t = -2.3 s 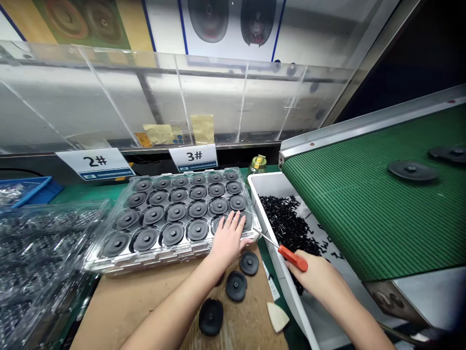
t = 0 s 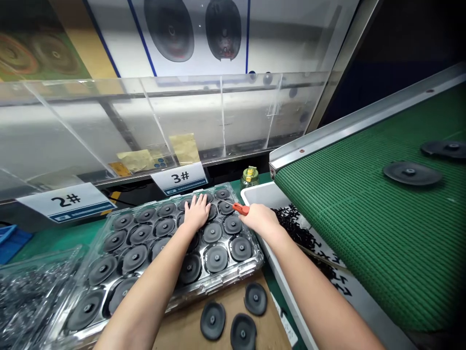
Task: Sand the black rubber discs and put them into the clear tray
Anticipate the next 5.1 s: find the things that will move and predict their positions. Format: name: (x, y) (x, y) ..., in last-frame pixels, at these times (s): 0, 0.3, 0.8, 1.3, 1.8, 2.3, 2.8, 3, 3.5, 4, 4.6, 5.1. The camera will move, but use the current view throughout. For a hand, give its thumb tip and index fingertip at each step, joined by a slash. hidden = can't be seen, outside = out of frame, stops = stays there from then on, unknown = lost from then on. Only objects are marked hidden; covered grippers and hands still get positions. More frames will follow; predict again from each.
red air blow gun: (241, 209) (240, 219) (242, 233) (251, 250) (263, 279) (236, 296) (232, 273) (228, 254) (221, 222) (215, 210) (200, 224) (196, 251)
left hand: (210, 209)/(207, 200) (207, 219)/(206, 207) (208, 234)/(209, 220) (210, 253)/(211, 236) (214, 282)/(217, 258) (189, 296)/(189, 268) (188, 285)/(188, 262) (187, 262)/(186, 244) (188, 227)/(187, 216) (176, 217)/(174, 208) (167, 227)/(166, 217) (161, 260)/(162, 244)
right hand: (243, 218)/(248, 217) (242, 227)/(249, 228) (245, 243)/(252, 243) (255, 263)/(262, 259) (270, 296)/(277, 290) (243, 312)/(251, 304) (236, 288)/(244, 280) (232, 267)/(239, 261) (224, 233)/(230, 229) (217, 220)/(224, 218) (203, 234)/(210, 229) (202, 264)/(209, 254)

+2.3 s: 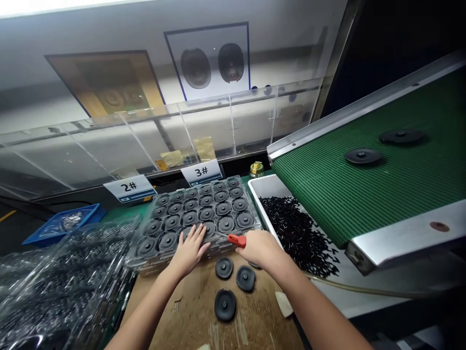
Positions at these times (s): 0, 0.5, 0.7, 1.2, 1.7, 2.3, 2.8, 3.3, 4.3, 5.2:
red air blow gun: (237, 240) (235, 228) (233, 218) (230, 199) (225, 190) (214, 199) (212, 214) (210, 244) (194, 218) (200, 194)
left hand: (207, 245)/(207, 230) (206, 239)/(206, 226) (206, 226)/(205, 215) (206, 206)/(206, 198) (197, 199)/(196, 193) (192, 206)/(191, 199) (188, 225)/(188, 215) (181, 253)/(183, 238) (171, 237)/(171, 225) (176, 208)/(174, 202)
right hand: (240, 248)/(247, 247) (238, 237)/(244, 235) (236, 225)/(241, 224) (232, 206)/(237, 205) (226, 196)/(232, 196) (217, 204)/(222, 203) (215, 221)/(220, 218) (214, 253)/(220, 248) (196, 225)/(203, 222) (200, 200)/(206, 199)

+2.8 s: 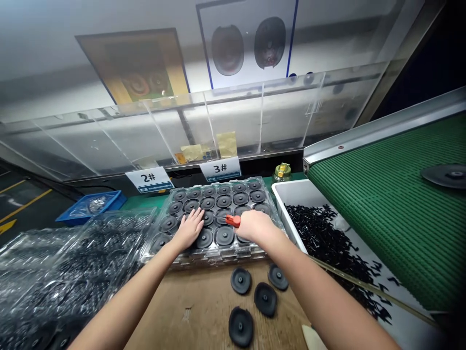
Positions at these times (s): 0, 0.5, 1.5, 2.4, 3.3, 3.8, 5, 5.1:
red air blow gun: (233, 221) (231, 257) (213, 222) (220, 196) (199, 208) (192, 228) (300, 330) (291, 330)
left hand: (204, 226)/(205, 215) (197, 257)/(199, 241) (186, 236)/(187, 223) (192, 205)/(191, 198) (175, 220)/(175, 211) (168, 243)/(169, 231) (175, 228)/(176, 218) (180, 224)/(180, 214)
right hand: (237, 230)/(242, 226) (235, 270)/(242, 263) (215, 231)/(222, 228) (220, 202)/(226, 201) (200, 216)/(206, 214) (195, 238)/(202, 234) (286, 340)/(287, 329) (277, 338)/(279, 335)

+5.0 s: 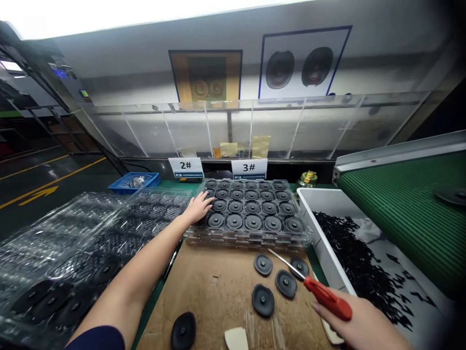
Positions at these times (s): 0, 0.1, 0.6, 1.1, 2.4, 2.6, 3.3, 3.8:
red air blow gun: (325, 297) (317, 295) (290, 272) (251, 239) (230, 210) (231, 209) (234, 209) (251, 211)
left hand: (212, 207)/(212, 199) (215, 205)/(215, 197) (212, 205)/(212, 198) (220, 230)/(222, 218) (204, 212)/(205, 204) unknown
right hand: (314, 299)/(311, 298) (306, 296)/(305, 300) (283, 273)/(286, 282) (249, 245)/(255, 248) (233, 217)/(237, 217) (233, 216)/(237, 217) (237, 216)/(241, 216) (253, 219)/(258, 220)

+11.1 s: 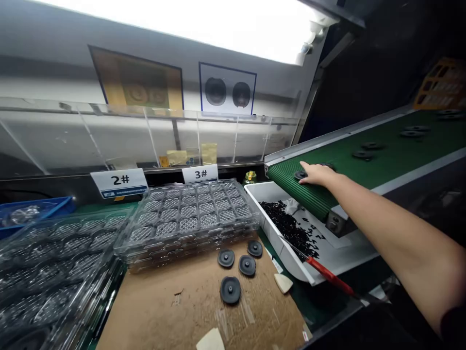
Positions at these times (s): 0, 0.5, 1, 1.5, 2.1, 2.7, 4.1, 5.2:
black rubber disc: (301, 175) (381, 64) hidden outside outside (200, 340) outside outside
cream wedge sanding sponge: (210, 341) (210, 341) (210, 341) (210, 341) outside (188, 346) (190, 340) (209, 346)

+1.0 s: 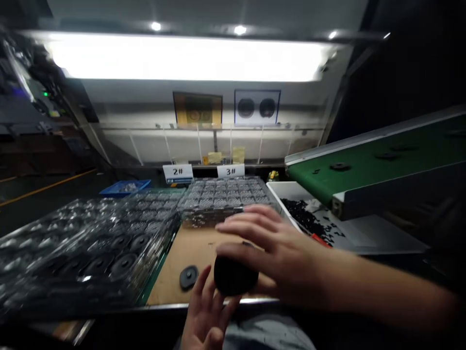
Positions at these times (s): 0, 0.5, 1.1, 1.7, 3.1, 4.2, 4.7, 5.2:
black rubber disc: (236, 271) (217, 295) (208, 260) (223, 252) (220, 255) (212, 256) (217, 255) (222, 254)
cream wedge sanding sponge: (229, 271) (229, 271) (226, 274) (217, 246) (219, 244) (228, 263) (210, 234) (222, 237)
right hand: (246, 275)/(221, 241) (229, 314)/(226, 275) (230, 273)/(223, 267) (226, 244)/(218, 238) (221, 242)/(213, 243) (231, 261)/(225, 255) (223, 241)/(215, 235) (233, 236)/(223, 235)

